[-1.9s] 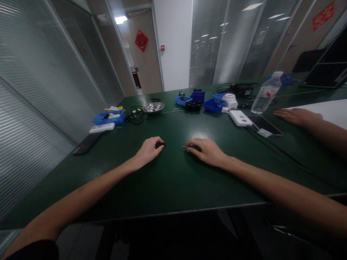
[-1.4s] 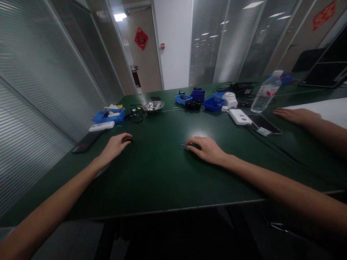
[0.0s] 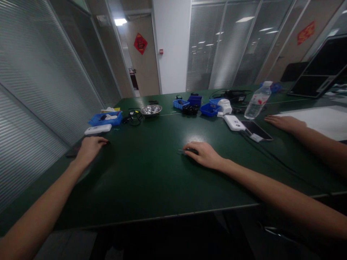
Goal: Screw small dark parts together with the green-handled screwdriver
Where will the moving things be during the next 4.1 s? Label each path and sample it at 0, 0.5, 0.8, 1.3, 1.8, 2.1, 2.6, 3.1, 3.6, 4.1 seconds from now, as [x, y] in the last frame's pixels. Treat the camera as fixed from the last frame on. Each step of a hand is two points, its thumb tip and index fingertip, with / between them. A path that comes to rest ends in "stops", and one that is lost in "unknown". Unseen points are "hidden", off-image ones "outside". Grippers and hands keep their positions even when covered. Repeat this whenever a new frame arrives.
small dark part: [106, 142] [103, 141] [114, 142] [173, 156] [172, 156] [173, 157] [173, 157] [173, 157] [169, 151] [97, 142]
left hand: [106, 144]/[108, 143] [105, 143]/[104, 137] [117, 144]/[118, 142] [175, 159]/[176, 156] [173, 158]/[176, 156] [174, 159]/[178, 157] [175, 159]/[179, 156] [175, 160]/[177, 155] [169, 154]/[172, 151] [98, 143]/[99, 141]

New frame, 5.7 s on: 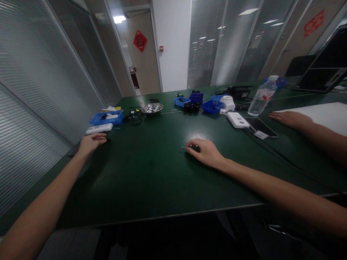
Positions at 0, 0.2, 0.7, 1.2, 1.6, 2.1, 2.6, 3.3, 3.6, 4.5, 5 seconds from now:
green-handled screwdriver: [192, 147] [192, 147] [193, 148] [191, 149] [192, 152] [190, 154] [189, 155] [192, 147] stops
small dark part: [107, 139] [107, 139] [106, 139] [143, 143] [172, 153] [173, 156] [175, 157] [176, 157] [178, 157] [110, 139] [108, 139]
left hand: [107, 141]/[107, 137] [106, 142]/[107, 137] [107, 142]/[106, 137] [142, 145]/[144, 139] [175, 155]/[177, 145] [175, 158]/[178, 153] [177, 160]/[180, 156] [177, 161]/[179, 156] [180, 161]/[182, 157] [110, 141]/[110, 137] [108, 141]/[109, 137]
right hand: [189, 150]/[188, 148] [189, 149]/[188, 148] [189, 150]/[188, 149] [187, 152]/[186, 150] [188, 154]/[186, 152] [187, 157]/[184, 154] [185, 159]/[182, 155] [188, 149]/[188, 147] stops

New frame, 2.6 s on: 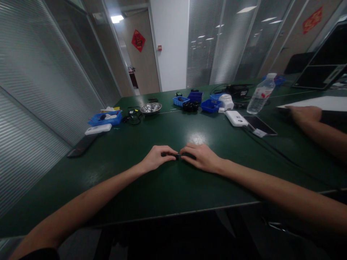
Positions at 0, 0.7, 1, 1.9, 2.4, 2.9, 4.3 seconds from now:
green-handled screwdriver: [188, 155] [191, 146] [192, 146] [191, 146] [191, 146] [190, 148] [187, 155]
small dark part: [173, 156] [175, 156] [177, 156] [109, 139] [107, 140] [123, 140] [174, 156]
left hand: [176, 159]/[179, 155] [176, 161]/[177, 155] [179, 160]/[181, 156] [108, 142]/[109, 137] [107, 141]/[108, 137] [123, 141]/[124, 139] [175, 158]/[177, 155]
right hand: [184, 158]/[181, 155] [187, 148]/[186, 146] [187, 148]/[187, 146] [187, 148]/[186, 146] [187, 149]/[186, 147] [186, 150]/[185, 148] [183, 159]/[180, 156]

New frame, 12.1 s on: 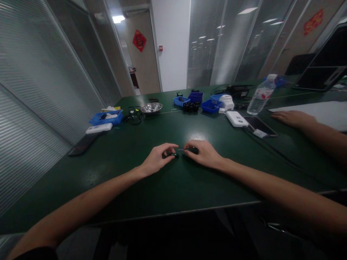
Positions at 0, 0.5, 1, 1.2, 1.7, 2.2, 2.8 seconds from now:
green-handled screwdriver: [191, 150] [191, 152] [190, 153] [190, 154] [190, 154] [189, 156] [185, 157]
left hand: [175, 157]/[179, 148] [175, 158]/[176, 154] [175, 158]/[175, 156] [175, 158]/[175, 155] [175, 158]/[175, 156] [176, 159]/[176, 157] [178, 160]/[178, 159]
right hand: [187, 152]/[185, 150] [188, 155]/[185, 154] [188, 156]/[186, 154] [188, 157]/[186, 155] [187, 157]/[185, 155] [185, 159]/[183, 156] [184, 161]/[179, 158]

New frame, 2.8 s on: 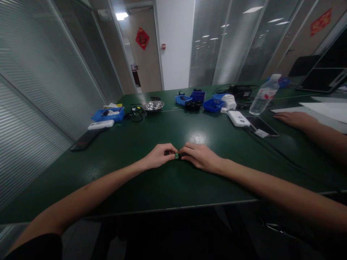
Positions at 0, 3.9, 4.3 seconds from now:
green-handled screwdriver: [186, 155] hidden [211, 146]
small dark part: [175, 155] [122, 135] [121, 135]
left hand: [178, 157]/[178, 156] [121, 136]/[122, 135] [120, 136]/[122, 134]

